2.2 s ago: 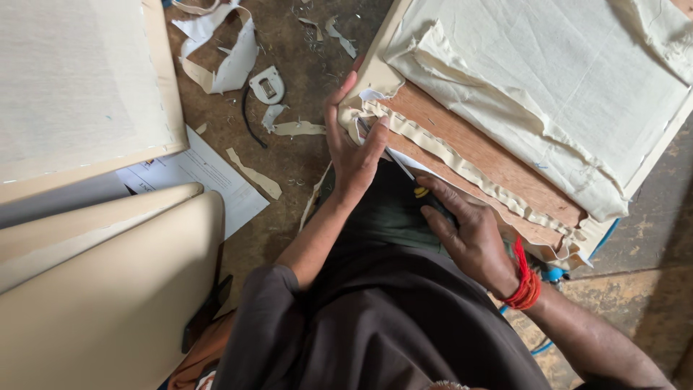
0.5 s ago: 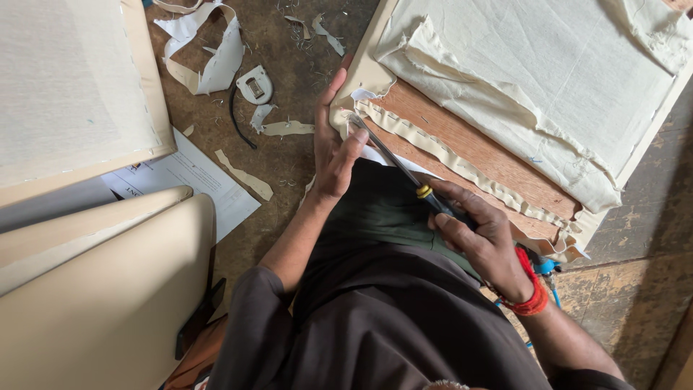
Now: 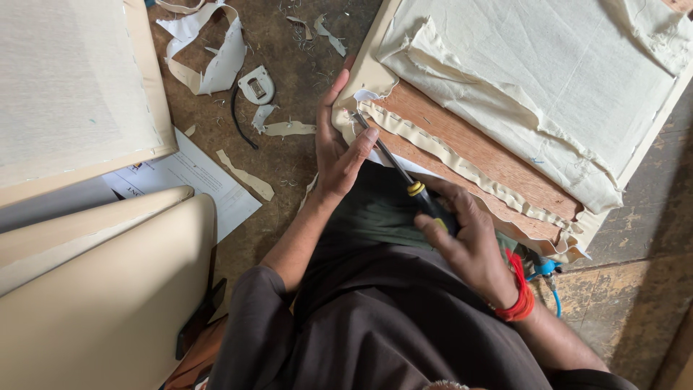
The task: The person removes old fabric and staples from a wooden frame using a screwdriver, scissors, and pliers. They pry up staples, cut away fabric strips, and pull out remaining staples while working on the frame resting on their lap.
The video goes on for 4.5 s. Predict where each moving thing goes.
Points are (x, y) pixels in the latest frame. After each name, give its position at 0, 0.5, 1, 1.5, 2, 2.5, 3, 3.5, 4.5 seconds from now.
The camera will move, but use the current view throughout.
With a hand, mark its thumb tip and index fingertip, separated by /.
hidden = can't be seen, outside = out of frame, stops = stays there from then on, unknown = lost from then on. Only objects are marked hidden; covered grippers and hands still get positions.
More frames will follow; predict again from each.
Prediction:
black and yellow screwdriver: (416, 188) (404, 189) (400, 188) (404, 207) (442, 195) (441, 189) (450, 163) (463, 164) (451, 162)
left hand: (372, 131)/(345, 75) (371, 133)/(345, 75) (376, 141)/(343, 71) (344, 150)/(351, 147) (322, 94)/(295, 38) (360, 102)/(359, 86) (365, 87)/(351, 79) (357, 96)/(353, 90) (350, 100)/(355, 77)
right hand: (425, 217)/(430, 184) (419, 200)/(399, 211) (416, 188)/(398, 210) (421, 220)/(400, 217) (459, 226)/(452, 195) (460, 218)/(452, 182) (468, 195)/(462, 154) (483, 196)/(476, 153) (470, 188)/(465, 154)

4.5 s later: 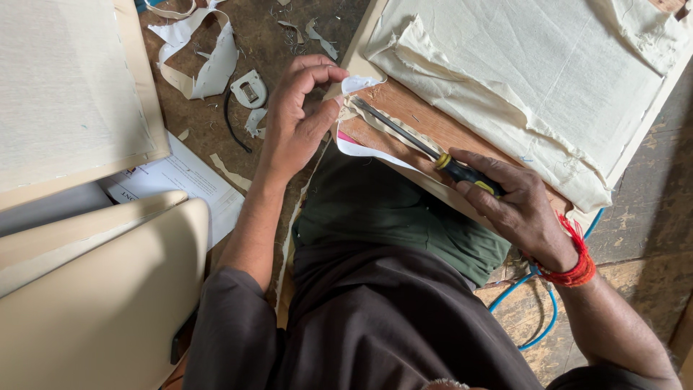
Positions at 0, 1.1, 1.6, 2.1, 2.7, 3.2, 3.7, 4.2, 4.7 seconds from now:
wooden frame with cream upholstery: (518, 95) (513, 94) (506, 92) (501, 93) (502, 88) (503, 91) (508, 94) (512, 96) (486, 87)
black and yellow screwdriver: (443, 161) (445, 159) (457, 128) (458, 123) (464, 139) (460, 137) (443, 145) (464, 128) (484, 216)
left hand: (340, 101)/(345, 78) (342, 78)/(339, 81) (284, 82)/(334, 42) (281, 97)/(343, 57) (275, 102)/(342, 56) (280, 97)/(345, 55) (284, 97)/(352, 67) (287, 93)/(355, 65) (332, 117)/(334, 63)
right hand: (462, 187)/(456, 153) (467, 192)/(460, 152) (489, 157)/(476, 130) (481, 152)/(470, 120) (482, 165)/(476, 146) (469, 159)/(469, 141) (452, 168)/(443, 157) (470, 155)/(488, 137) (488, 235)/(479, 218)

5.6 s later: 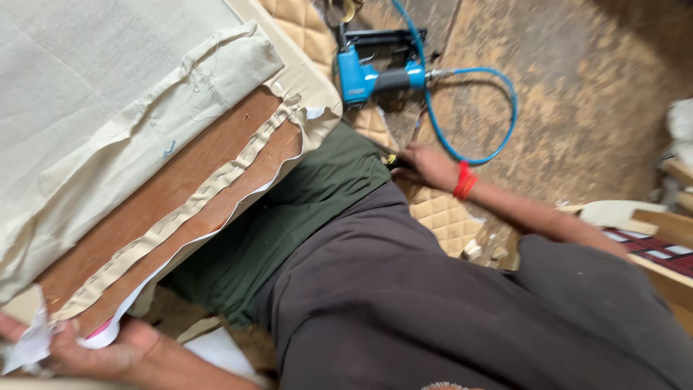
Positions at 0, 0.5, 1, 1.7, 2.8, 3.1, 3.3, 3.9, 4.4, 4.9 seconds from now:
wooden frame with cream upholstery: (114, 119) (119, 128) (125, 129) (96, 179) outside outside outside outside outside outside
black and yellow screwdriver: (392, 160) (420, 123) stops
dark metal pincer pliers: hidden hidden hidden (345, 184) outside outside outside outside outside outside
left hand: (69, 328)/outside (70, 320)/(11, 310) (67, 320)/(5, 312) (74, 310)/(51, 277) (25, 341)/outside (28, 339)/outside (29, 344)/outside (19, 335)/outside (10, 347)/outside (7, 349)/outside
right hand: (396, 174)/(402, 161) (385, 135)/(383, 124) (382, 161)/(376, 133) (369, 182)/(377, 171) outside outside outside outside outside outside

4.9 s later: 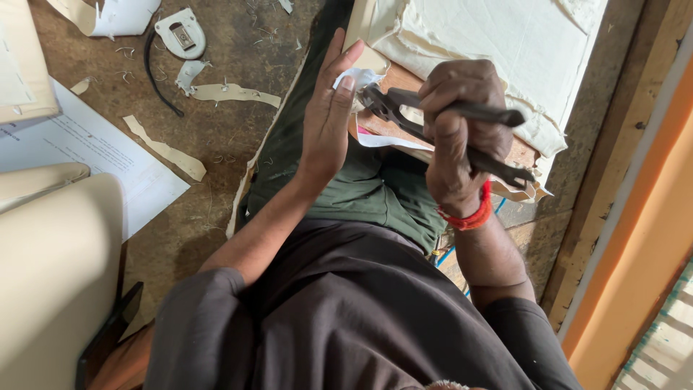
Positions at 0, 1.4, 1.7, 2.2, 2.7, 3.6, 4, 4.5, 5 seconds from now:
wooden frame with cream upholstery: (470, 60) (463, 55) (465, 59) (472, 63) (477, 62) (480, 63) (481, 68) (493, 71) (510, 82)
dark metal pincer pliers: (428, 119) (419, 44) (436, 70) (438, 75) (411, 98) (476, 78) (463, 98) (472, 106) (496, 124)
left hand: (346, 81)/(356, 50) (341, 88)/(351, 51) (350, 97)/(354, 53) (348, 108)/(361, 53) (354, 113)/(364, 51) (361, 117)/(370, 62) (360, 116)/(366, 70) (381, 122)/(378, 103) (379, 112)/(379, 107)
right hand: (444, 118)/(436, 95) outside (513, 64)/outside (511, 72)/outside (417, 123)/(410, 57) (573, 75)/(524, 25) (553, 104)/(513, 41) (551, 117)/(522, 53) (573, 140)/(546, 81)

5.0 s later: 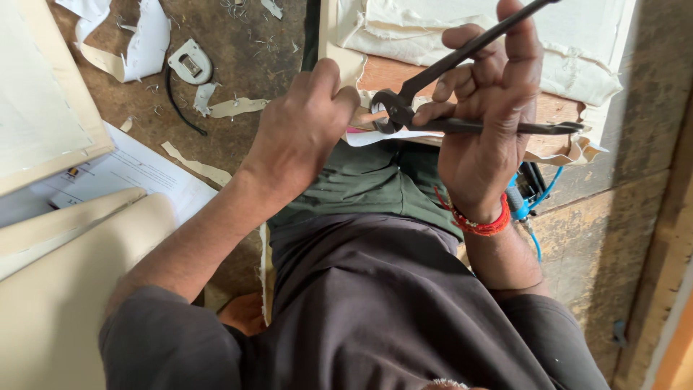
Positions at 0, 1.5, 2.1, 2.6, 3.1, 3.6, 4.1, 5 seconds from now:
wooden frame with cream upholstery: (476, 41) (452, 43) (444, 33) (461, 30) (474, 39) (469, 44) (472, 45) (449, 41)
dark metal pincer pliers: (449, 95) (377, 115) (421, 112) (452, 109) (449, 88) (436, 86) (435, 87) (386, 83)
left hand: (339, 104)/(337, 99) (315, 96)/(305, 47) (317, 98)/(301, 49) (328, 102)/(308, 49) (330, 104)/(313, 55) (344, 111)/(321, 102) (334, 105)/(328, 104) (313, 108)/(315, 84)
right hand: (531, 99)/(508, 32) (384, 122)/(369, 72) unknown

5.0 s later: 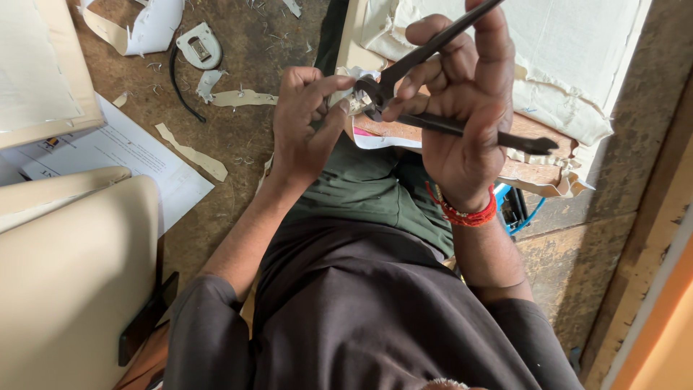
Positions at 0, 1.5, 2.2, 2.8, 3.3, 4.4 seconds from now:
wooden frame with cream upholstery: (487, 56) (472, 51) (479, 50) (495, 64) (481, 60) (471, 59)
dark metal pincer pliers: (431, 89) (375, 105) (479, 113) (456, 161) (435, 175) (471, 142)
left hand: (341, 104)/(347, 80) (338, 96)/(349, 68) (348, 100)/(341, 79) (349, 88)/(339, 66) (336, 73)/(333, 75) (329, 72)/(329, 74)
right hand: (499, 121)/(483, 10) (352, 143)/(421, 40) (534, 111)/(511, 83) (535, 214)/(471, 181) (426, 227)/(422, 176) (449, 209)/(429, 192)

